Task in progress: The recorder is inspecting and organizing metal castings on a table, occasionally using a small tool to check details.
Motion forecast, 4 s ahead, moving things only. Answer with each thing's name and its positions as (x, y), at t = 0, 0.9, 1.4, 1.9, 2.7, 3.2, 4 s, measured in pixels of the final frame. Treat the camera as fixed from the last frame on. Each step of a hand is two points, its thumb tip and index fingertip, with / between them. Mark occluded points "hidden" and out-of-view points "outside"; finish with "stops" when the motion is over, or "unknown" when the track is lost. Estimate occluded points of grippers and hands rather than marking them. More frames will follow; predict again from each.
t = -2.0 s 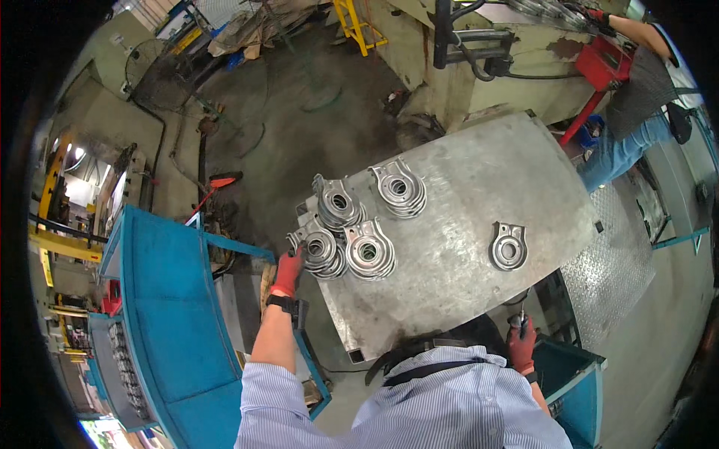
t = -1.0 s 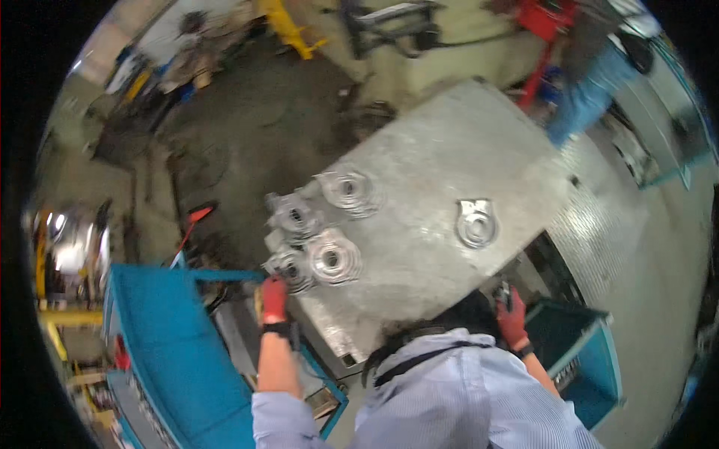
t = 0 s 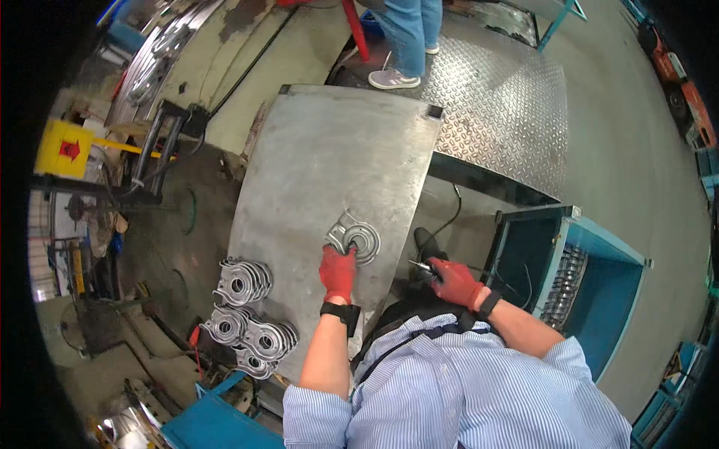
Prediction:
small pneumatic deburring tool: (428, 269) (412, 268) (409, 266) (407, 265) (416, 262) (429, 253) (463, 258)
ring-shaped metal casting: (356, 239) (372, 246) (371, 245) (371, 244) (375, 243) (383, 240) (272, 339)
left hand: (355, 247)/(331, 249) (373, 254)/(350, 255) (372, 254)/(347, 255) (372, 253)/(344, 252) (375, 252)/(351, 254) (374, 250)/(364, 249) (277, 349)/(272, 347)
right hand: (430, 281)/(431, 263) (415, 281)/(418, 267) (413, 277)/(417, 265) (409, 279)/(413, 265) (418, 276)/(419, 258) (428, 264)/(431, 255) (455, 270)/(457, 253)

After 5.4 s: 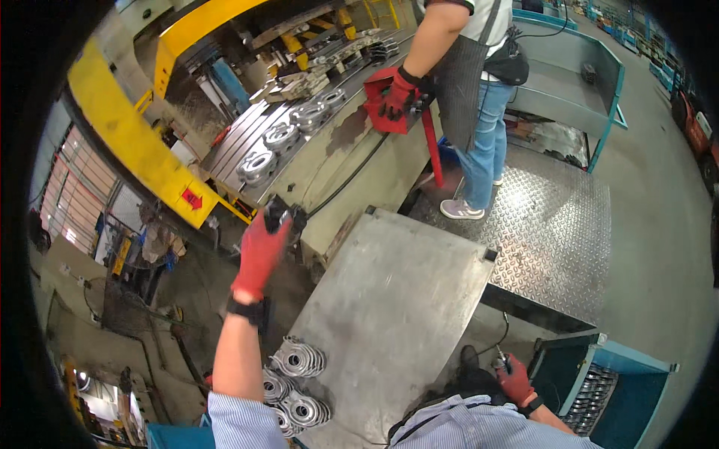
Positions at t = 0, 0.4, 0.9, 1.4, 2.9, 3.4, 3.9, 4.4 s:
small pneumatic deburring tool: (504, 361) (539, 351) (526, 348) (532, 356) (502, 366) (463, 381) (442, 391) (439, 393)
ring-shaped metal casting: hidden hidden (318, 106) (322, 103) (415, 327) (405, 367) (407, 372) (408, 372)
left hand: (288, 219)/(273, 210) (319, 131)/(301, 120) (304, 129)/(303, 113) (314, 132)/(315, 122) (407, 333)/(402, 334) (397, 375)/(394, 379) (407, 378)/(394, 383) (405, 379)/(393, 382)
right hand: (497, 369)/(500, 361) (532, 355)/(537, 352) (519, 353)/(525, 350) (527, 360)/(531, 359) (496, 370)/(498, 364) (461, 391)/(461, 375) (441, 401)/(444, 384) (438, 402)/(442, 389)

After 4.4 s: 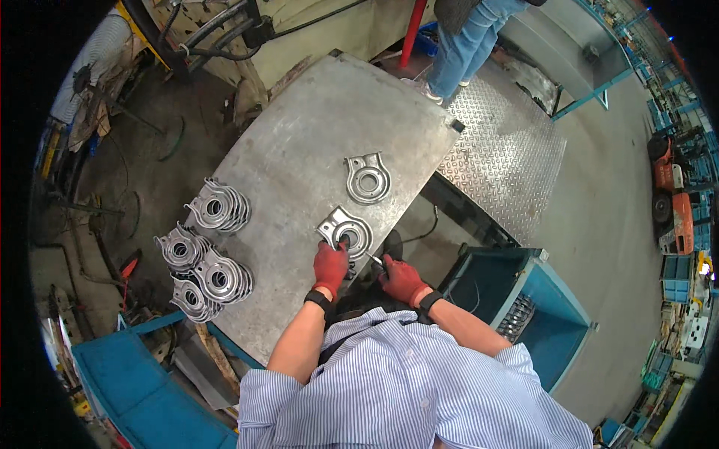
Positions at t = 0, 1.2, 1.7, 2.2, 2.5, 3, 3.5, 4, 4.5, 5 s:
small pneumatic deburring tool: (381, 265) (378, 264) (376, 265) (384, 263) (412, 253) (414, 254) (426, 252) (420, 243) (401, 245) (399, 245)
ring-shaped metal casting: (347, 235) (346, 234) (346, 233) (351, 231) (340, 236) (216, 273) stops
ring-shaped metal casting: (367, 180) (367, 180) (367, 180) (367, 180) (367, 180) (367, 180) (367, 180) (368, 192) (377, 213) (376, 213)
left hand: (343, 241)/(328, 246) (343, 241)/(326, 247) (343, 241)/(326, 247) (347, 238)/(331, 243) (333, 243)/(322, 245) (213, 283)/(204, 292) (313, 215)/(296, 210) (366, 198)/(339, 194) (373, 219)/(349, 216) (372, 218)/(348, 215)
right hand: (379, 275)/(384, 261) (375, 275)/(382, 262) (375, 274)/(383, 264) (381, 272)/(385, 258) (402, 262)/(407, 242) (404, 261)/(407, 246) (419, 260)/(426, 243) (419, 255)/(424, 242) (400, 257)/(407, 246) (399, 260)/(405, 248)

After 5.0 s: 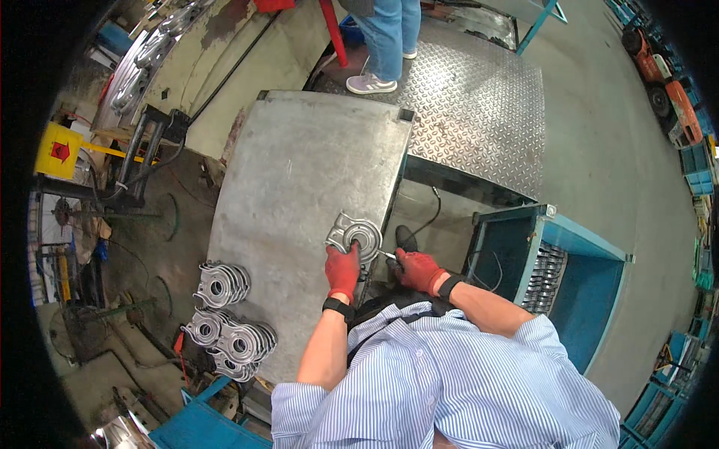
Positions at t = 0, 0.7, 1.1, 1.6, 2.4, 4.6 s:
small pneumatic deburring tool: (392, 257) (394, 257) (398, 256) (409, 245) (410, 253) (465, 220)
ring-shaped metal casting: (356, 238) (357, 237) (361, 236) (354, 240) (233, 369) hidden
left hand: (356, 242)/(334, 246) (357, 242)/(333, 248) (361, 241)/(341, 249) (356, 244)/(334, 249) (233, 377)/(229, 377) (197, 24)/(188, 13)
right hand: (397, 272)/(400, 258) (397, 271)/(400, 258) (401, 270)/(402, 252) (406, 256)/(406, 240) (407, 264)/(402, 248) (458, 226)/(464, 222)

